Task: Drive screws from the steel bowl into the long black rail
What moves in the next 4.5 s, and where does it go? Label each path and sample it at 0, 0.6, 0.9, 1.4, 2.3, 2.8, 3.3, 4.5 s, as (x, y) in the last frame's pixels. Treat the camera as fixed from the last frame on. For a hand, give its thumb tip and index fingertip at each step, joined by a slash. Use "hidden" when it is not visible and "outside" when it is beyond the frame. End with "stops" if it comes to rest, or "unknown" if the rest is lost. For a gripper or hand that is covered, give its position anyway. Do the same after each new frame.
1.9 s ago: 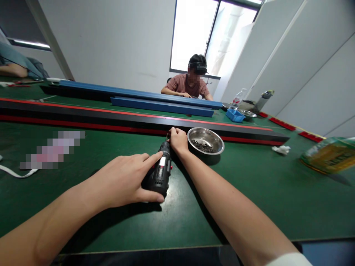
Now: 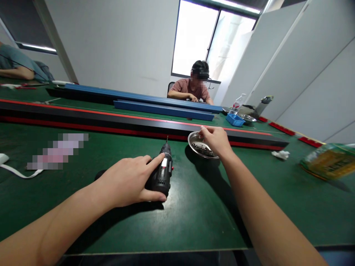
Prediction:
right hand: (201, 127)/(198, 136) (229, 122)/(223, 118) (219, 125)/(214, 123) (207, 140)/(201, 138) (202, 145)/(201, 149) (201, 148)/(200, 149) (202, 144)/(199, 147) (202, 136)/(200, 138)

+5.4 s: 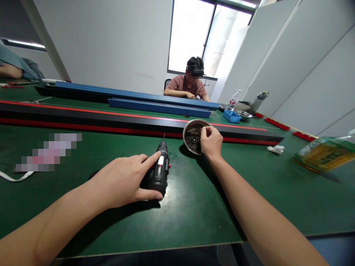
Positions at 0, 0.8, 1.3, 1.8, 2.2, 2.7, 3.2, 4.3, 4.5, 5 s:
black cordless drill: (157, 172) (155, 178) (154, 183) (154, 182) (154, 182) (157, 170) stops
steel bowl of screws: (199, 137) (200, 137) (203, 140) (204, 143) stops
right hand: (204, 129)/(201, 130) (169, 134)/(166, 137) (165, 135)/(163, 137) (166, 136)/(162, 140) (165, 135)/(162, 136) (170, 136)/(167, 132) (169, 135)/(164, 133) (184, 123)/(179, 123) (201, 128)/(195, 133) (196, 144)/(190, 139)

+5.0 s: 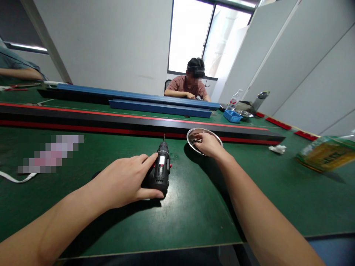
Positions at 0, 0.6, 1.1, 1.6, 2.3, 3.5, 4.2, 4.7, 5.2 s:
black cordless drill: (159, 171) (158, 171) (158, 171) (158, 171) (158, 171) (159, 171) (155, 177) stops
small dark screw: hidden hidden hidden hidden hidden (200, 123) (164, 134) stops
left hand: (161, 192)/(158, 158) (160, 192)/(158, 159) (160, 192)/(158, 159) (160, 192)/(158, 159) (161, 192)/(158, 159) (161, 191)/(158, 159) (156, 202)/(159, 162) stops
right hand: (197, 144)/(191, 140) (195, 143)/(193, 144) (196, 138)/(195, 137) (201, 133)/(199, 133) (203, 132)/(201, 132) (202, 122)/(200, 124) (163, 133)/(162, 135) (164, 134)/(163, 137) (164, 133)/(162, 138)

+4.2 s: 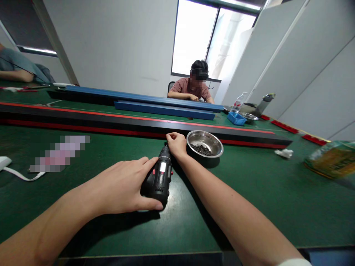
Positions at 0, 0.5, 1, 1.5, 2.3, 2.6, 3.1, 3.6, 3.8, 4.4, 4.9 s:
black cordless drill: (158, 179) (158, 179) (158, 179) (158, 178) (158, 178) (159, 179) (159, 178) (160, 177) (160, 175) (162, 172) (162, 172)
left hand: (159, 204)/(163, 164) (160, 204)/(160, 166) (160, 204)/(162, 163) (160, 204)/(161, 167) (160, 204)/(159, 170) (161, 203)/(160, 168) (160, 203)/(161, 167) (162, 200)/(163, 163) (162, 197)/(160, 162) stops
right hand: (167, 135)/(165, 136) (168, 135)/(166, 138) (168, 135)/(165, 139) (175, 125)/(164, 135) stops

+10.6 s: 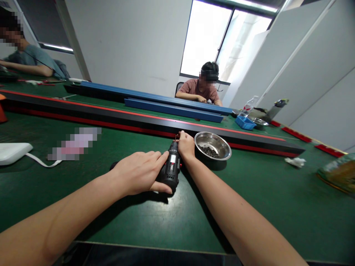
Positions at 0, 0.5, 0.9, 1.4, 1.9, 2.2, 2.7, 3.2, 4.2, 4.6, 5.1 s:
black cordless drill: (170, 169) (170, 169) (170, 169) (170, 170) (170, 169) (169, 169) (168, 169) (169, 170) (168, 171) (167, 173) (170, 178)
left hand: (172, 191)/(167, 159) (172, 192)/(167, 159) (172, 192)/(167, 158) (173, 192)/(167, 157) (173, 190)/(167, 159) (172, 190)/(167, 157) (170, 190)/(167, 158) (170, 189)/(167, 158) (170, 192)/(168, 160) (169, 193)/(168, 161) (170, 203)/(170, 166)
right hand: (182, 131)/(175, 135) (182, 131)/(175, 135) (182, 131)/(175, 135) (182, 131)/(176, 135) (178, 132)/(176, 132) (184, 121)/(181, 123) (211, 135)/(206, 139) (206, 154)/(204, 154) (207, 145)/(207, 149) (212, 144)/(211, 146) (197, 135)/(197, 137)

